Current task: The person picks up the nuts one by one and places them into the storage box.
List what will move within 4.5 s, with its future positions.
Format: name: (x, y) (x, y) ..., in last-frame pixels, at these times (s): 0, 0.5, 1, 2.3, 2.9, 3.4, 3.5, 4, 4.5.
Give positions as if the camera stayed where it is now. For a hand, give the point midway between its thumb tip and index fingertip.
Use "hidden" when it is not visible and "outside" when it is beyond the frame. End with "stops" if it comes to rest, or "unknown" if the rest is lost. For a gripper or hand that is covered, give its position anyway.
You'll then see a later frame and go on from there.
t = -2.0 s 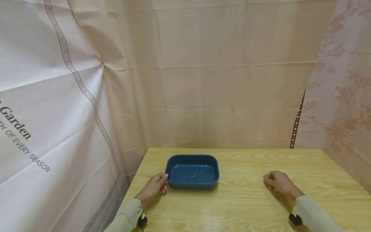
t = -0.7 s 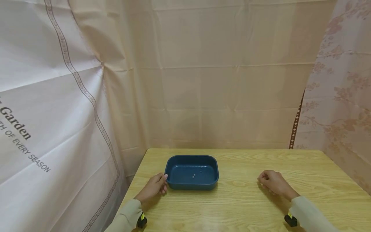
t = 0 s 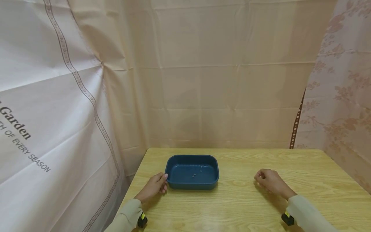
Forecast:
small metal nut: (254, 178) (251, 177) (247, 176) (236, 175) (231, 176) (227, 176) (226, 176) (222, 176) (219, 177)
right hand: (255, 178) (252, 177) (247, 176) (237, 175) (232, 176) (227, 175) (227, 175) (223, 175) (219, 177)

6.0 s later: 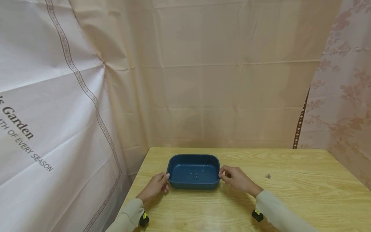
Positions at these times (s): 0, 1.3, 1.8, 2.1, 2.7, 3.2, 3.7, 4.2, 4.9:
right hand: (220, 176) (245, 172) (256, 173) (262, 173) (267, 174) (271, 176) (269, 176) (268, 177) (272, 181)

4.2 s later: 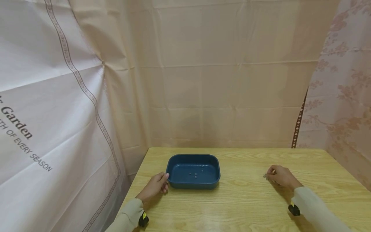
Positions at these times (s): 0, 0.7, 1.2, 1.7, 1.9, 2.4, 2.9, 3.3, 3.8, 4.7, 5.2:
small metal nut: hidden (268, 177) (268, 176) (269, 175) (267, 173) (264, 171) (259, 169) (256, 169) (251, 168) (243, 168) (239, 168)
right hand: (267, 176) (271, 180) (271, 180) (271, 176) (269, 174) (264, 172) (260, 171) (257, 170) (252, 169) (245, 168) (241, 169)

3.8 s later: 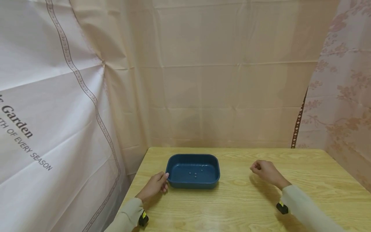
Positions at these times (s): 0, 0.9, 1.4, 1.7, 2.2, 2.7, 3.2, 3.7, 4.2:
small metal nut: (250, 168) (243, 168) (239, 168) (236, 167) (233, 168) (229, 170) (226, 172) (222, 173) (220, 175)
right hand: (251, 169) (244, 168) (240, 168) (238, 168) (234, 169) (230, 170) (227, 172) (223, 174) (221, 176)

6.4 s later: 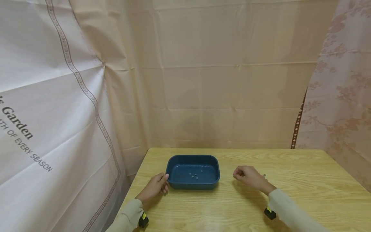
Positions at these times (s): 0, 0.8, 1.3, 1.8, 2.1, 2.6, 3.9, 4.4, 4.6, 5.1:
small metal nut: hidden hidden hidden hidden hidden hidden (268, 181) (266, 179) (265, 179) (261, 176)
right hand: (234, 176) (249, 177) (256, 177) (262, 177) (265, 176) (267, 178) (270, 183) (269, 181) (267, 180) (262, 178)

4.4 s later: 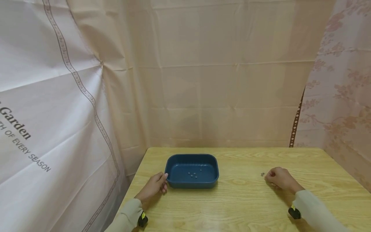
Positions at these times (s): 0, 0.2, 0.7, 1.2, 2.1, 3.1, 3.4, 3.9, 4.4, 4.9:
small metal nut: (265, 178) (263, 177) (260, 175) (256, 173) (248, 172) (237, 172) (234, 172) (230, 172) (226, 172) (223, 173)
right hand: (267, 179) (266, 179) (261, 176) (256, 175) (249, 172) (238, 172) (236, 173) (232, 173) (227, 173) (224, 174)

